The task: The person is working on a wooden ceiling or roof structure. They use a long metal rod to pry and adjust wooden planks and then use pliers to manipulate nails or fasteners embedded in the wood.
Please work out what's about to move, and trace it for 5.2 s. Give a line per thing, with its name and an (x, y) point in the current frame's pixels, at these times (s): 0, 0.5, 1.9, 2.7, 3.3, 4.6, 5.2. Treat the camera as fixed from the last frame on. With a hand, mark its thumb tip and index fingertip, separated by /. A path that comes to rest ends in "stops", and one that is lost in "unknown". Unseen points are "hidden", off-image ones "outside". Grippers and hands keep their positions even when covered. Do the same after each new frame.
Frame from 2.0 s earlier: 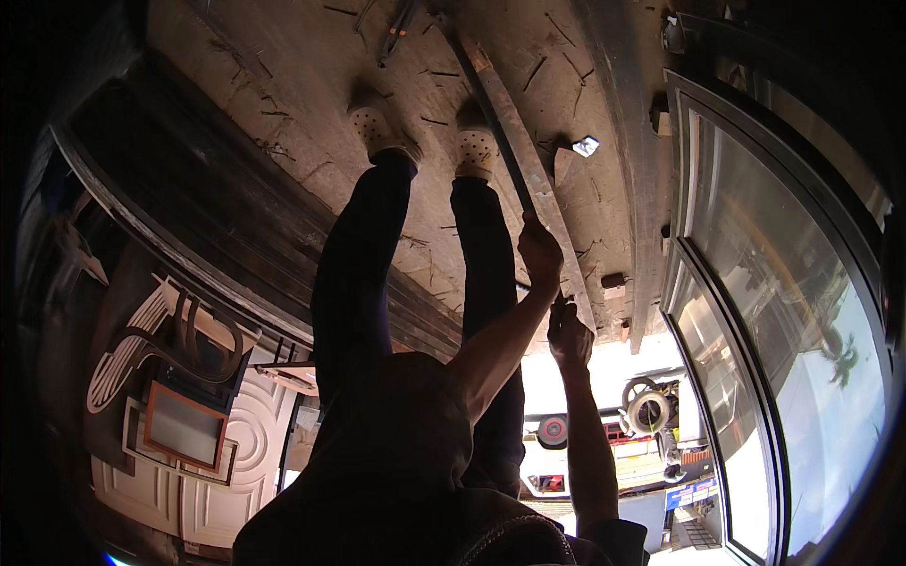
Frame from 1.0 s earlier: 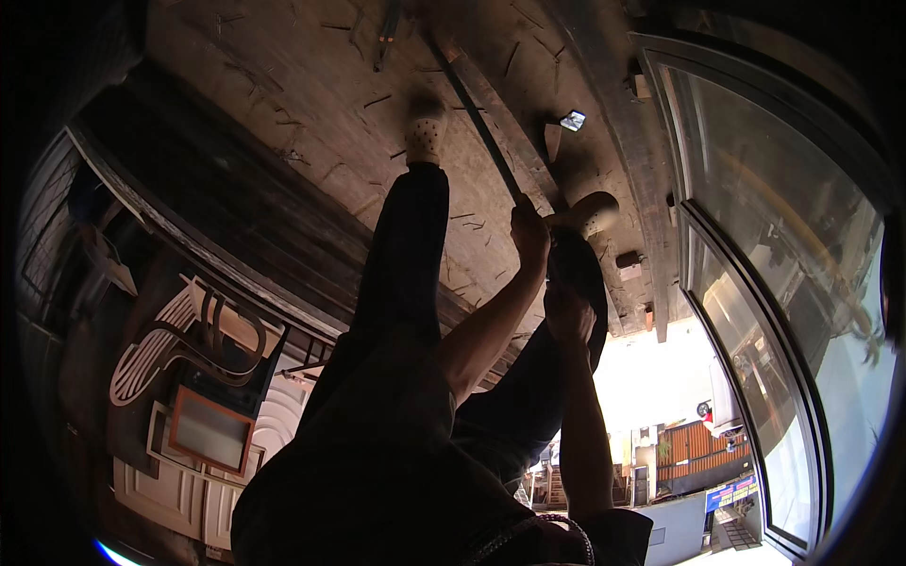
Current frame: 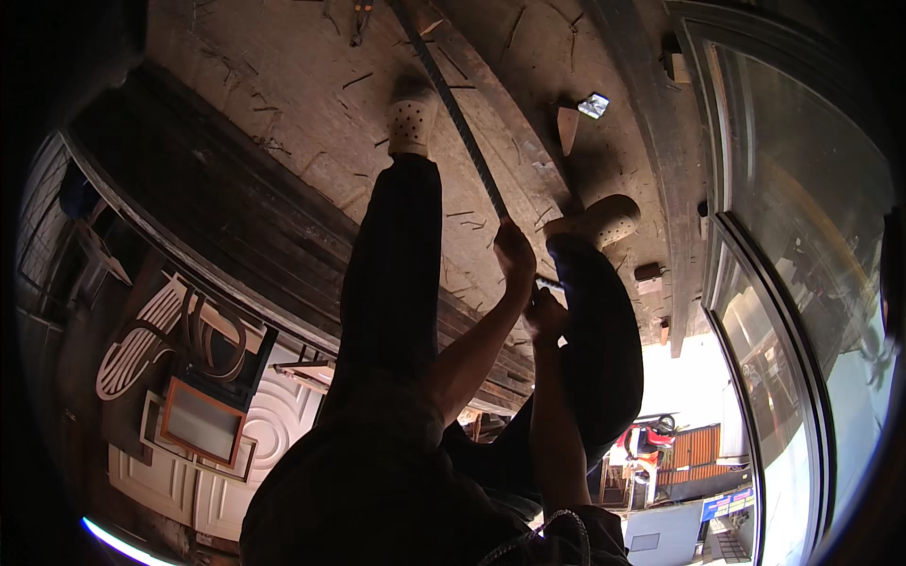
long ribbed steel pry bar: (477, 158) (470, 144) (474, 183) (514, 139) (500, 138) (490, 129) (473, 165)
small wooden block: (428, 18) (428, 18) hidden (407, 3) outside hidden hidden
left hand: (513, 229)/(517, 236) (491, 216)/(512, 233) (383, 43)/(380, 41) (389, 31)/(392, 29) (391, 11)/(394, 8) (467, 109)/(478, 111) (379, 12)/outside
right hand: (524, 293)/(539, 301) (509, 275)/(525, 288) (511, 467)/(529, 493) (571, 517)/(585, 541) (547, 448)/(553, 468) (564, 250)/(574, 251) (538, 367)/(553, 384)

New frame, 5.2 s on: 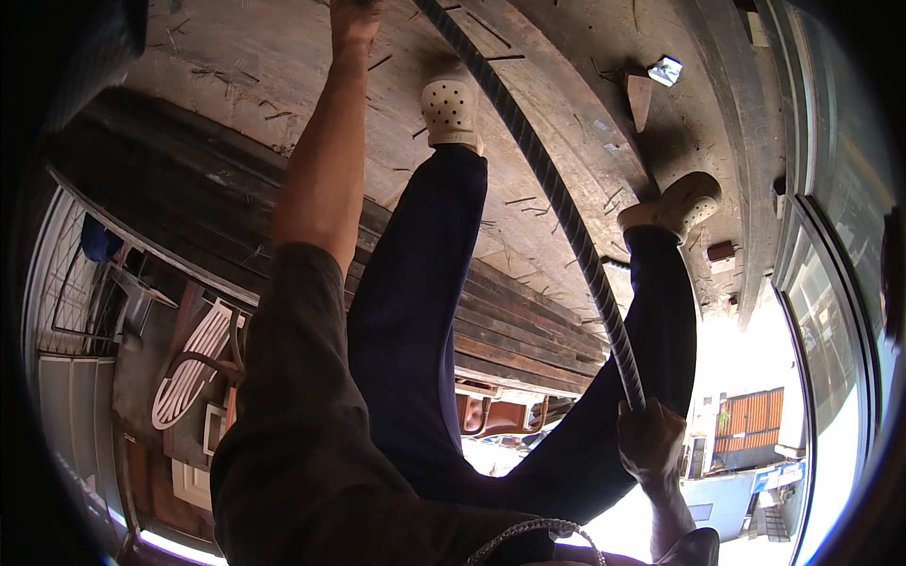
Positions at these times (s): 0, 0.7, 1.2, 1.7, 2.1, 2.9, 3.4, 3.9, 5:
long ribbed steel pry bar: (538, 158) (534, 181) (575, 110) (549, 101) (550, 90) (589, 119) (583, 120) (572, 99) (532, 75)
right hand: (625, 404)/(642, 424) (580, 490)/(593, 505) (661, 345)/(672, 360) (638, 255)/(655, 261) (637, 231)/(654, 225) (710, 458)/(721, 467) (700, 497)/(702, 505) (693, 310)/(699, 319) (645, 200)/(664, 194)

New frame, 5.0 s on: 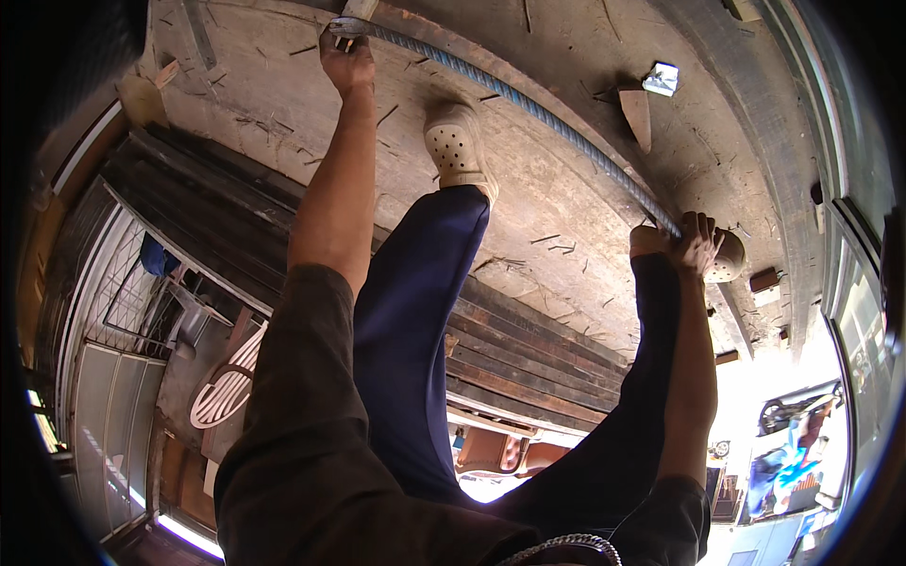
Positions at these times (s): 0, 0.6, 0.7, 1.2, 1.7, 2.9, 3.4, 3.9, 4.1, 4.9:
long ribbed steel pry bar: (531, 108) (536, 147) (534, 148) (541, 149) (527, 108) (592, 43) (568, 65) (502, 65) (534, 70) (561, 100)
small wooden block: (360, 10) (376, 17) (381, 17) (379, 29) (380, 27) (402, 111) (310, 110) stops
left hand: (356, 34)/(333, 25) (364, 42)/(353, 27) (369, 46)/(357, 31) (372, 46)/(355, 32) (378, 42)/(360, 32) (379, 129)/(367, 137) (382, 212)/(350, 196) (372, 375)/(364, 350) (381, 388)/(385, 369) (320, 387)/(299, 347)
right hand: (664, 226)/(685, 216) (671, 325)/(694, 338) (668, 338)/(690, 351) (673, 325)/(694, 338) (656, 228)/(671, 225) (649, 138)/(663, 136) (592, 232)/(612, 245) (510, 312)/(536, 326) (562, 294)/(594, 305) (584, 312)/(620, 315)

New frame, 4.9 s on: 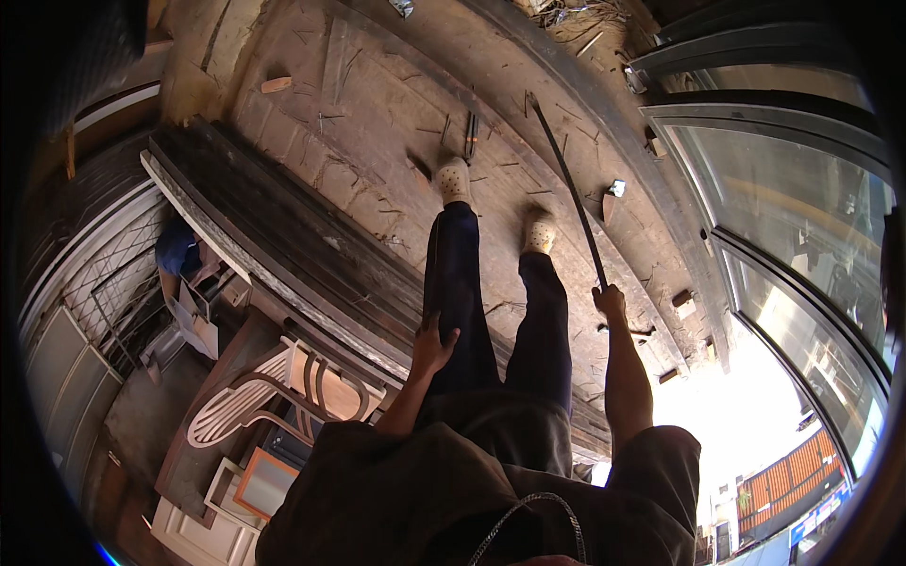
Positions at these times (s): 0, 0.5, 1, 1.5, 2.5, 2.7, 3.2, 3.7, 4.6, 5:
long ribbed steel pry bar: (575, 198) (581, 162) (568, 129) stops
pincer pliers with black and orange handles: (470, 137) (470, 137) (471, 138) (457, 144) (510, 147) stops
left hand: (456, 331)/(434, 309) (428, 161)/(421, 156) (476, 134)/(462, 118) (451, 134)/(453, 133) (507, 168)/(506, 161) (510, 170)/(509, 150) (523, 169)/(529, 146) (511, 159)/(518, 138) (506, 174)/(512, 165) (518, 176)/(519, 166)
right hand: (592, 287)/(607, 292) (613, 250)/(621, 259) (591, 177)/(598, 174) (539, 173)/(541, 169) (510, 135)/(515, 143) (510, 136)/(513, 142) (512, 140)/(514, 143) (511, 142)/(512, 142) (524, 134)/(528, 142) (517, 138)/(519, 144)

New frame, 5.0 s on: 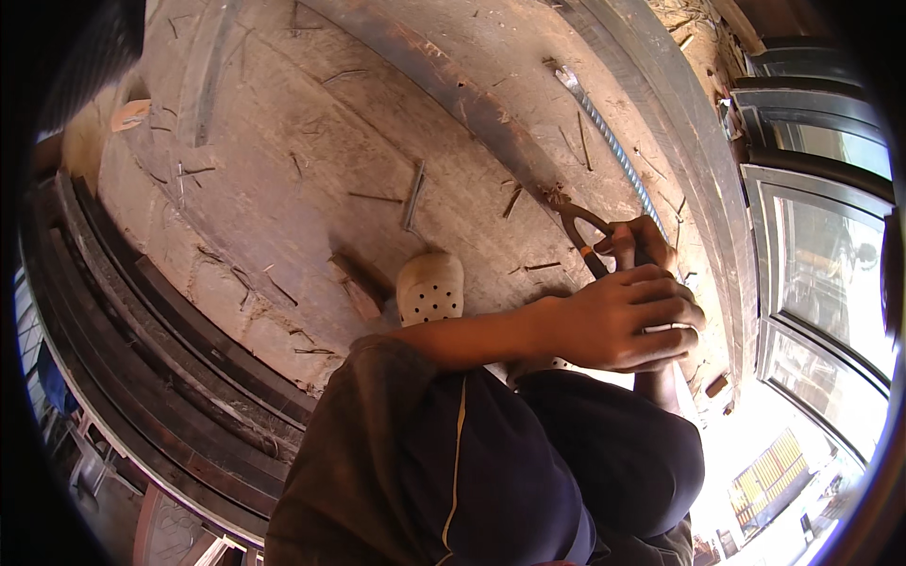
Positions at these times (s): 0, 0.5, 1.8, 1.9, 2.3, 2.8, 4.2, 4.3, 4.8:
pincer pliers with black and orange handles: (600, 243) (612, 243) (622, 139) (643, 166) (603, 246) (608, 254) (623, 261) (604, 272) (594, 259)
left hand: (675, 362)/(691, 342) (698, 343)/(723, 290) (699, 171)/(674, 169) (691, 188)/(694, 159) (653, 373)/(665, 345) (656, 358)/(638, 346) (511, 269)/(524, 262) (519, 325)/(504, 319) (585, 385)/(553, 341)
right hand: (624, 232)/(620, 244) (626, 226)/(624, 235) (595, 179)/(594, 170) (603, 195)/(599, 180) (702, 260)/(678, 252) (709, 273)/(693, 258) (683, 258)/(681, 255) (651, 307)/(651, 298) (628, 307)/(629, 285)

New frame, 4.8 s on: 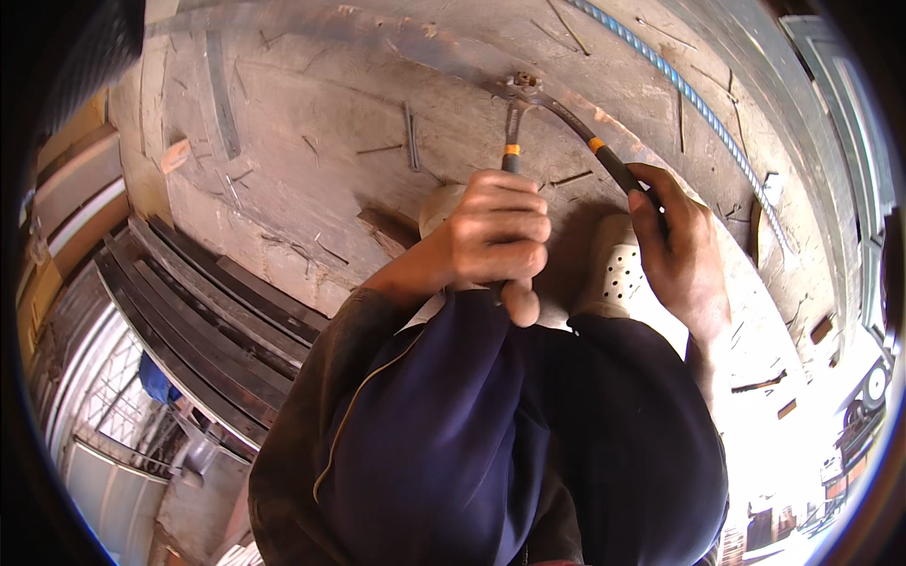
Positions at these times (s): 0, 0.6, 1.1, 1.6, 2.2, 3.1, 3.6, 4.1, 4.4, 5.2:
pincer pliers with black and orange handles: (552, 141) (572, 143) (571, 148) (578, 143) (586, 149) (605, 176) (596, 166) (588, 120) (556, 95) (580, 141)
left hand: (542, 310)/(515, 255) (650, 292)/(611, 256) (623, 315)/(567, 270) (630, 252)/(601, 222) (642, 240)/(640, 185) (648, 228)/(677, 183) (653, 221)/(661, 185) (669, 181)/(660, 135) (667, 137)/(651, 102) (644, 206)/(640, 125)
right hand: (642, 204)/(641, 175) (655, 175)/(633, 141) (678, 185)/(637, 128) (637, 176)/(621, 138) (613, 223)/(631, 155) (603, 289)/(657, 204) (609, 279)/(648, 199) (641, 208)/(643, 135) (620, 143)/(637, 111) (646, 179)/(645, 166)

